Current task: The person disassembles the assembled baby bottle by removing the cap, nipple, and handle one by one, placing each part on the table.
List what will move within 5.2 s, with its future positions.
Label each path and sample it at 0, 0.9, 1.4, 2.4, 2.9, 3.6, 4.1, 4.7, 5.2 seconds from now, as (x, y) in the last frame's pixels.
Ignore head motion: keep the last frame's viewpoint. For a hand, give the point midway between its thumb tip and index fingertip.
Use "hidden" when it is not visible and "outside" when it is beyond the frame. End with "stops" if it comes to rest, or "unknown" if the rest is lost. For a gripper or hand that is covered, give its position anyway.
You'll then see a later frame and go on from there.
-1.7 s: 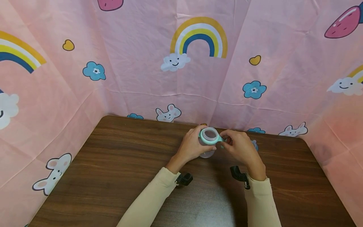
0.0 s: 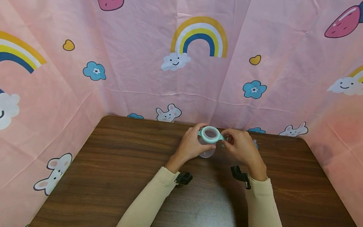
mint green bottle handle ring: (210, 134) (211, 135) (211, 134) (212, 132) (214, 130) (224, 124) (225, 126) (223, 130) (224, 132)
right hand: (215, 139) (216, 140) (216, 140) (217, 138) (218, 137) (228, 132) (229, 134) (226, 139) (223, 141)

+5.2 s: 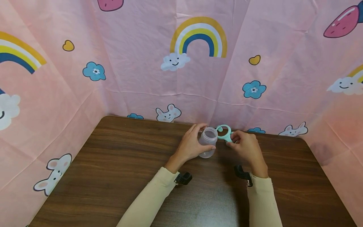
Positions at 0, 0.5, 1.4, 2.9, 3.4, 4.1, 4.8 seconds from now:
mint green bottle handle ring: (223, 132) (223, 133) (222, 135) (219, 137) stops
right hand: (223, 141) (221, 142) (219, 143) (214, 144) stops

